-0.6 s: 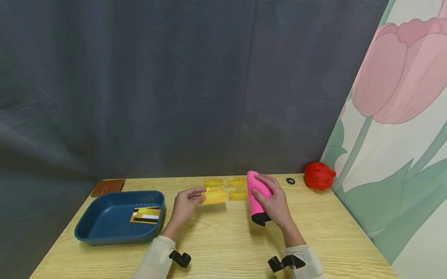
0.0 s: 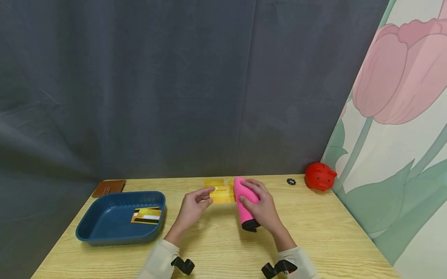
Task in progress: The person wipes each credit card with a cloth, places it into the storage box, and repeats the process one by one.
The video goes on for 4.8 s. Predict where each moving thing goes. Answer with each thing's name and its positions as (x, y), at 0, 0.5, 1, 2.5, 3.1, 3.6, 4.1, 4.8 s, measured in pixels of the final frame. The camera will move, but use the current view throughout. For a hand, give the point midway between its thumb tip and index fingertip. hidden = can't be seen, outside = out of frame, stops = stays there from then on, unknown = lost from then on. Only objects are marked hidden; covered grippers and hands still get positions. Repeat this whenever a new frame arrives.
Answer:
rolled pink cloth: (245, 204) (237, 208) (231, 210) (252, 199) (253, 199) (252, 199) (252, 199) (240, 205)
left hand: (219, 195) (224, 193) (223, 192) (216, 190) (214, 189) (213, 186) (215, 189) (221, 191)
right hand: (245, 191) (235, 195) (229, 198) (253, 186) (254, 186) (254, 186) (253, 186) (239, 193)

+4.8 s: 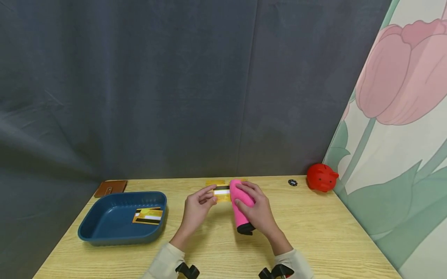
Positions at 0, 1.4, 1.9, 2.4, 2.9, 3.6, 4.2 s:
rolled pink cloth: (241, 206) (250, 203) (256, 200) stops
yellow credit card: (223, 194) (224, 191) (208, 182) (169, 183) (145, 194) (145, 208) (146, 208)
left hand: (222, 192) (219, 188) (200, 181) (161, 183) (138, 191) (139, 203) (139, 206)
right hand: (240, 194) (249, 191) (257, 186) stops

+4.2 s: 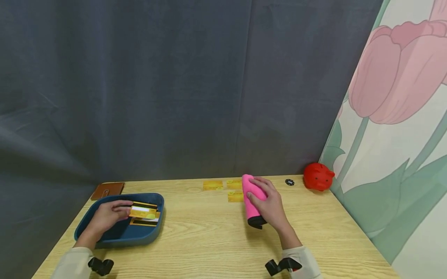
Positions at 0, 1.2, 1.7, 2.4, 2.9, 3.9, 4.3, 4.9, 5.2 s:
rolled pink cloth: (252, 201) (256, 199) (264, 196) (271, 196) (274, 195) (273, 196) (273, 195) (270, 197) (267, 197)
yellow credit card: (237, 197) (237, 197) (237, 197) (237, 197) (237, 197) (238, 195) (237, 195) (230, 194) (226, 193)
left hand: (137, 207) (133, 208) (171, 190) (223, 193) (236, 196) (236, 198) (235, 197) (227, 193) (223, 193)
right hand: (253, 187) (258, 185) (266, 183) (274, 181) (277, 181) (276, 181) (276, 181) (273, 182) (269, 182)

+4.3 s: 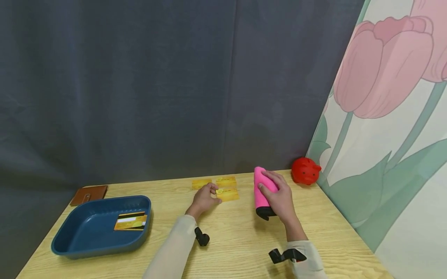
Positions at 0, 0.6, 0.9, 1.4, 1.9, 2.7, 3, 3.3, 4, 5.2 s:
rolled pink cloth: (263, 192) (260, 194) (257, 194) (240, 196) (227, 203) (222, 206) (230, 202) (234, 199) stops
yellow credit card: (227, 194) (219, 194) (216, 194) (208, 191) (208, 192) (206, 193) (209, 192) (208, 190) (207, 191) (204, 191)
left hand: (225, 195) (217, 191) (213, 192) (205, 192) (207, 192) (209, 192) (207, 191) (204, 191) (202, 191) (196, 186)
right hand: (266, 178) (262, 179) (258, 179) (241, 182) (224, 191) (220, 193) (228, 189) (233, 187) (237, 184) (237, 184)

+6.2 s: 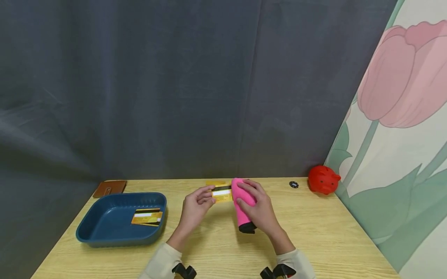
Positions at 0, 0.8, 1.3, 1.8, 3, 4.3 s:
rolled pink cloth: (242, 205) (230, 212) (243, 204) (252, 201) (259, 198) (260, 198)
yellow credit card: (223, 194) (216, 195) (223, 192) (220, 188) (147, 197) (146, 208)
left hand: (220, 193) (223, 193) (220, 192) (213, 187) (140, 194) (138, 204)
right hand: (241, 193) (228, 201) (242, 192) (253, 187) (260, 184) (261, 185)

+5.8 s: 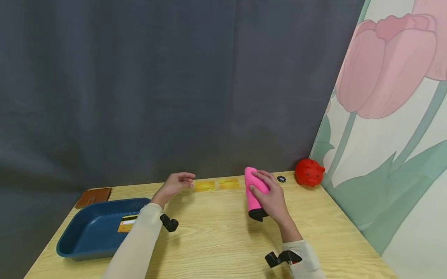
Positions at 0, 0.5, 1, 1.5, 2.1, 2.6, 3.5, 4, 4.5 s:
rolled pink cloth: (254, 193) (256, 193) (257, 194) (257, 194) (255, 195) (249, 196) (230, 207) (220, 214) (232, 204)
yellow credit card: (205, 186) (205, 186) (205, 186) (205, 186) (202, 187) (207, 192) (210, 197) (203, 199) (210, 196)
left hand: (199, 181) (203, 184) (204, 188) (205, 188) (201, 186) (203, 190) (210, 197) (212, 197) (207, 195)
right hand: (256, 180) (257, 179) (258, 180) (258, 180) (256, 180) (250, 182) (227, 195) (217, 201) (230, 192)

